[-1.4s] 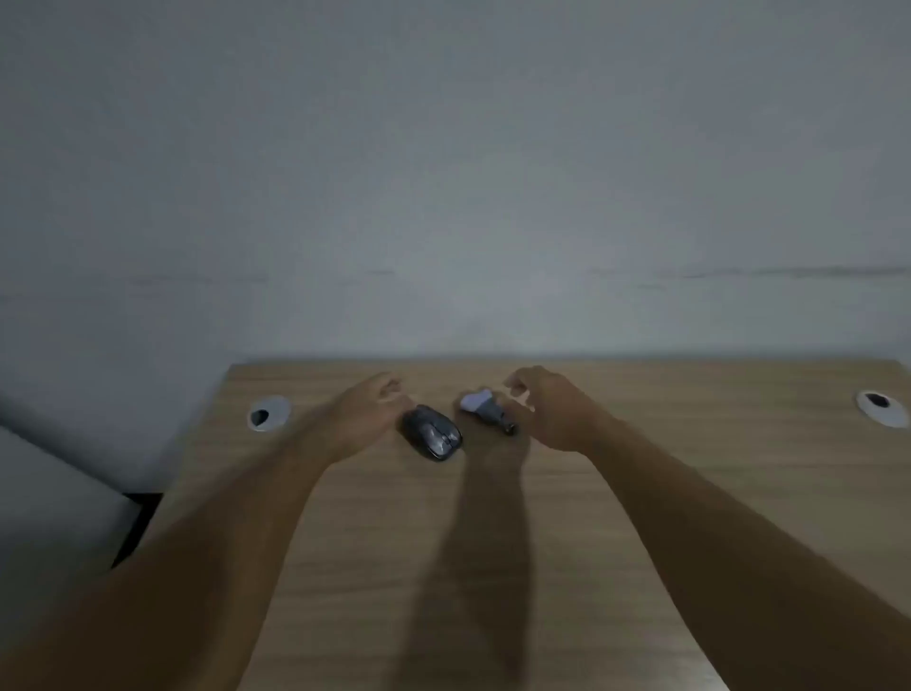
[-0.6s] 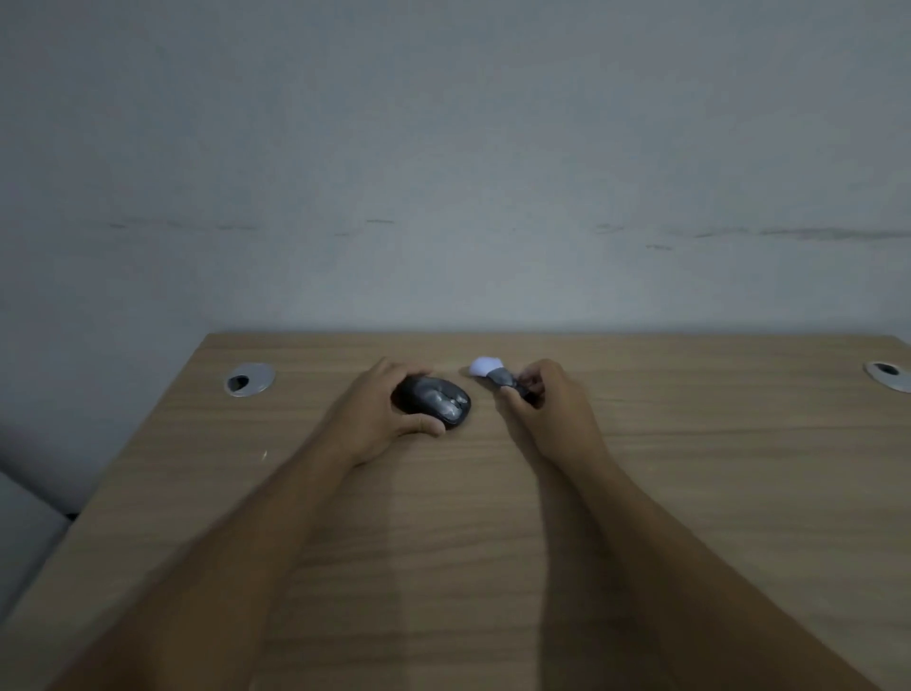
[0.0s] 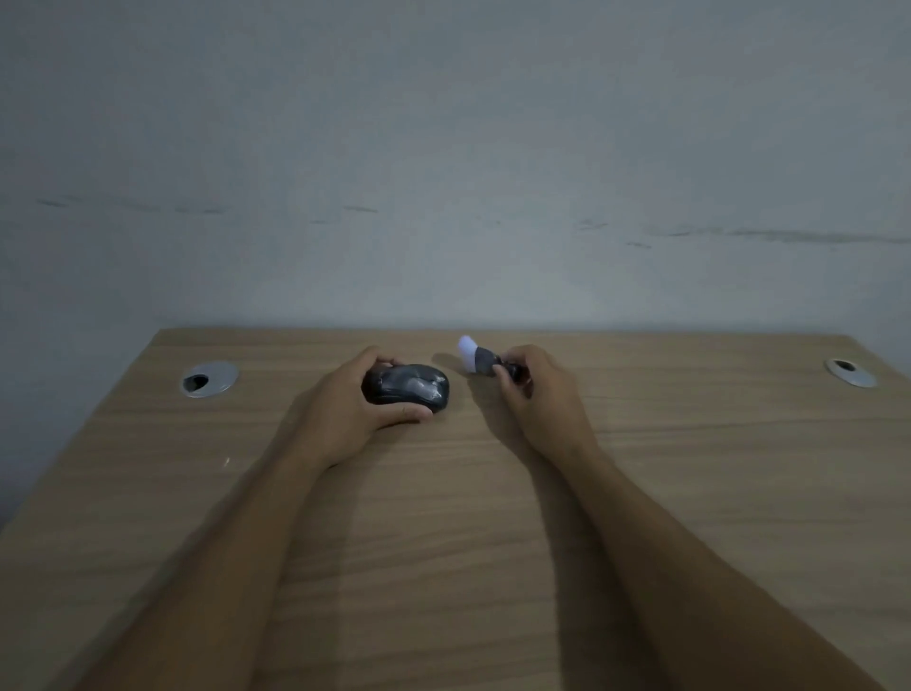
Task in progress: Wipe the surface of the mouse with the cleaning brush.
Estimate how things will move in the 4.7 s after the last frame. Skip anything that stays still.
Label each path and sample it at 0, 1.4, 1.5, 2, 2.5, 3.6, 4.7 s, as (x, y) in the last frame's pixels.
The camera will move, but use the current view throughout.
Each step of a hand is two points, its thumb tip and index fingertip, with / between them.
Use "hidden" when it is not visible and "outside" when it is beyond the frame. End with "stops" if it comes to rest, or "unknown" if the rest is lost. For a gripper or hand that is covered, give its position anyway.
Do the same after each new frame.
black computer mouse: (407, 388) (439, 362) (437, 361) (439, 360) stops
cleaning brush with black handle and pale bristles: (485, 362) (507, 343) (495, 354) (500, 354) (501, 347) (491, 347) (482, 344)
left hand: (434, 414)/(405, 369) (450, 386)/(442, 344) (450, 385)/(442, 343) (445, 378)/(441, 339) (446, 377)/(439, 342) (451, 378)/(437, 336) (430, 381)/(442, 329)
right hand: (501, 373)/(505, 366) (525, 339)/(524, 337) (513, 347)/(514, 348) (515, 346)/(514, 350) (520, 341)/(520, 346) (511, 342)/(509, 346) (505, 344)/(505, 341)

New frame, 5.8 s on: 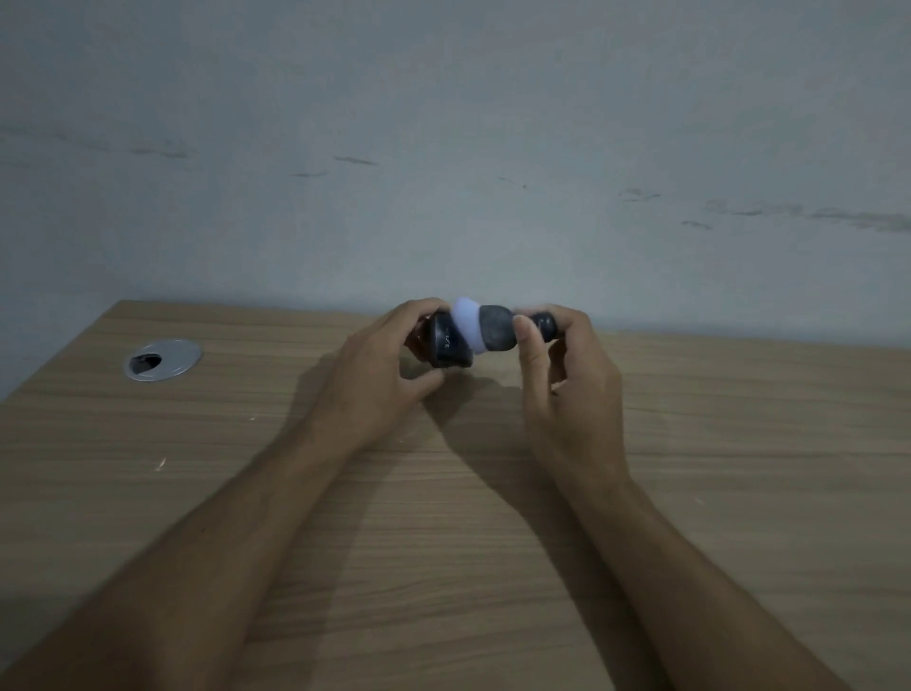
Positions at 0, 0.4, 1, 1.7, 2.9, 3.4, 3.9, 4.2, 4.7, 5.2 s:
black computer mouse: (446, 341) (454, 355) (454, 358) (454, 355) (461, 342) (448, 335) (448, 330) (447, 332) (446, 337) (434, 328)
cleaning brush with black handle and pale bristles: (498, 328) (503, 334) (507, 343) (510, 345) (525, 331) (510, 351) (501, 350) (500, 347) (503, 339) (474, 346)
left hand: (440, 372)/(443, 310) (431, 371)/(458, 312) (411, 369)/(467, 315) (421, 371)/(469, 316) (462, 367)/(448, 315) (454, 367)/(443, 313) (453, 367)/(443, 312) (451, 365)/(437, 314) (462, 366)/(436, 326) (454, 363)/(433, 327)
right hand: (529, 329)/(529, 324) (538, 325)/(534, 330) (539, 323)/(529, 329) (547, 322)/(532, 334) (552, 323)/(544, 336) (540, 336)/(535, 345) (530, 340)/(528, 354) (529, 339)/(526, 344) (532, 330)/(532, 332) (509, 344)/(505, 338)

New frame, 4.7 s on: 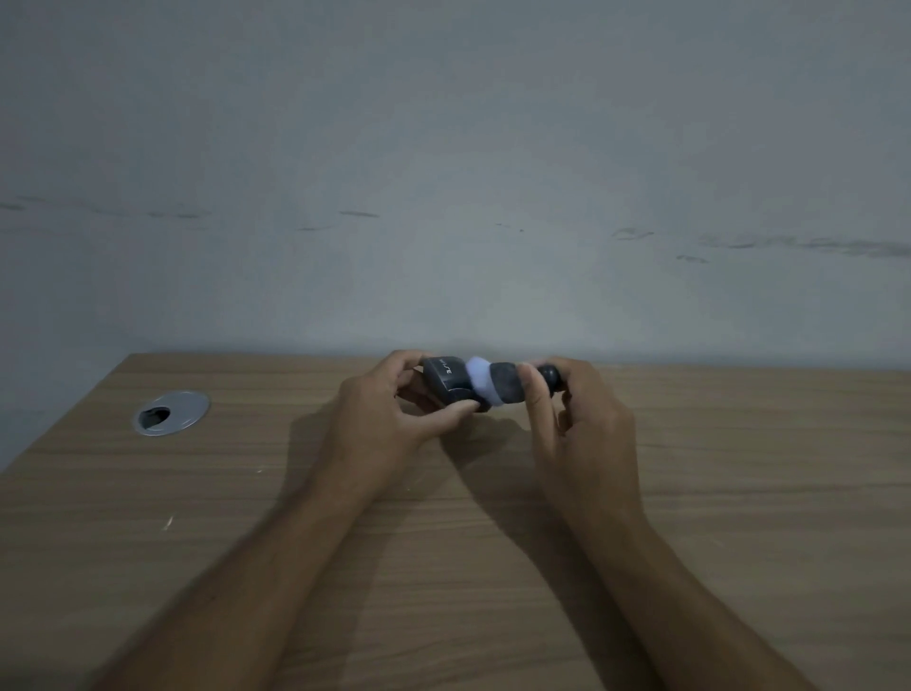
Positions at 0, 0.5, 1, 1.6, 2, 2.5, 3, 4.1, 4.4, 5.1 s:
black computer mouse: (451, 380) (440, 372) (463, 379) (463, 399) (477, 406) (466, 375) (458, 364) (448, 349) (460, 362) (455, 380)
cleaning brush with black handle and pale bristles: (508, 382) (480, 390) (521, 390) (509, 381) (529, 385) (527, 373) (522, 350) (487, 377) (522, 367) (512, 407)
left hand: (468, 409)/(441, 369) (460, 406)/(438, 371) (475, 413)/(450, 357) (438, 413)/(475, 356) (462, 423)/(483, 362) (468, 403)/(453, 359) (448, 358)/(461, 376) (436, 345)/(457, 375) (464, 372)/(458, 391) (449, 413)/(436, 377)
right hand: (537, 373)/(536, 373) (514, 388)/(510, 381) (544, 380)/(540, 382) (530, 360)/(535, 368) (548, 352)/(543, 371) (556, 351)/(549, 364) (556, 349)/(547, 348) (514, 373)/(504, 383) (555, 361)/(543, 375) (536, 385)/(536, 396)

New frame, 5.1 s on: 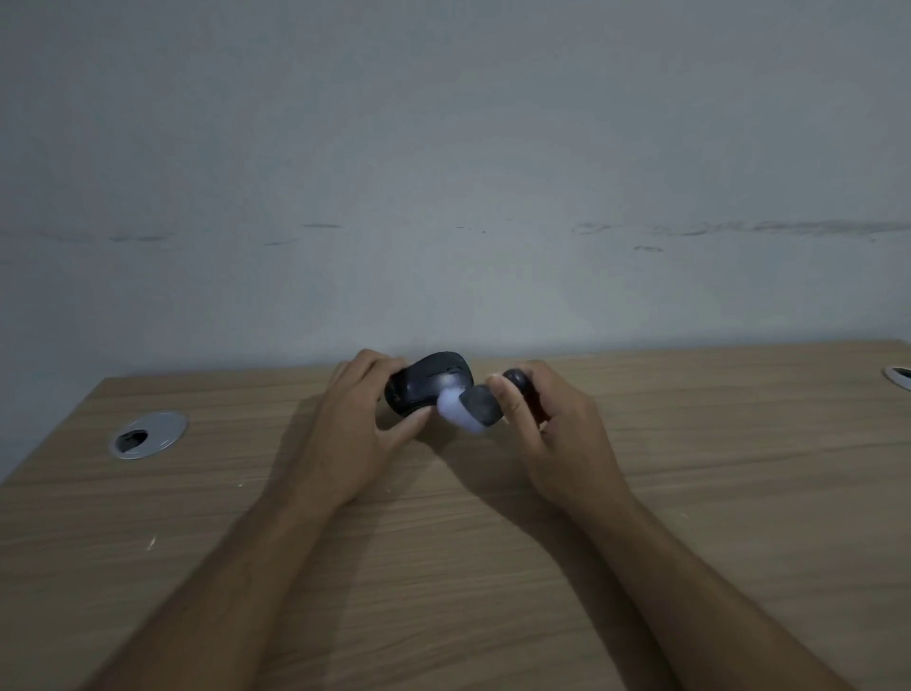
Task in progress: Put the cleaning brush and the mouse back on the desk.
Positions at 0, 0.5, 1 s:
black computer mouse: (428, 382) (436, 392) (427, 424)
cleaning brush with black handle and pale bristles: (483, 403) (491, 382) (492, 406)
left hand: (424, 414)/(410, 379) (444, 418)/(423, 384) (449, 435)/(395, 428)
right hand: (504, 380)/(505, 391) (512, 370)/(515, 379) (501, 432)/(496, 401)

